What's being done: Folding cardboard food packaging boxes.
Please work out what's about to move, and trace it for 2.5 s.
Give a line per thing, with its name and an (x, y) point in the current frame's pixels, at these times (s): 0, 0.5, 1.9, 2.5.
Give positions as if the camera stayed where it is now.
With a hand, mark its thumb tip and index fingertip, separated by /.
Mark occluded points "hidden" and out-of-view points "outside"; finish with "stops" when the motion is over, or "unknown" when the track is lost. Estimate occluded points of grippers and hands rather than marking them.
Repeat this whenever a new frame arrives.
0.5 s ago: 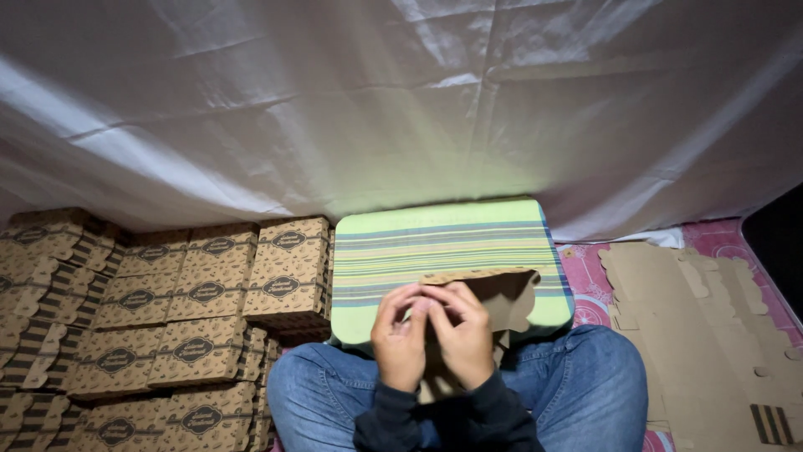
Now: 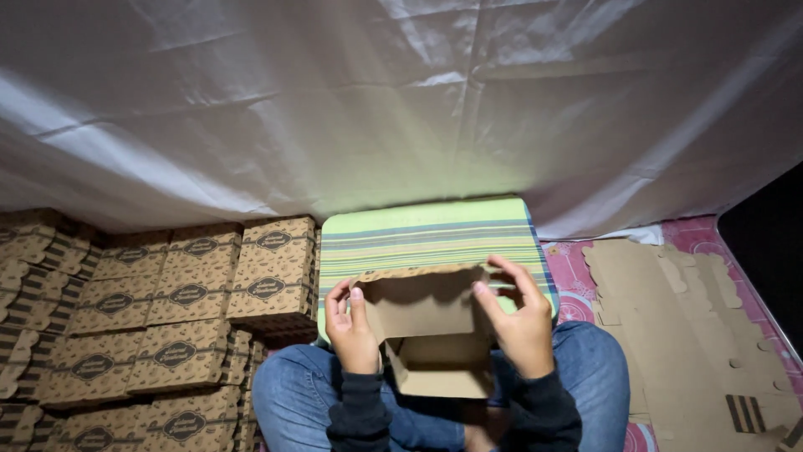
left hand: (357, 292)/(351, 281) (374, 296)/(364, 285) (444, 301)/(443, 294) (445, 298)/(443, 291)
right hand: (485, 286)/(497, 263) (478, 292)/(476, 272) (461, 297)/(460, 291) (461, 296)/(460, 291)

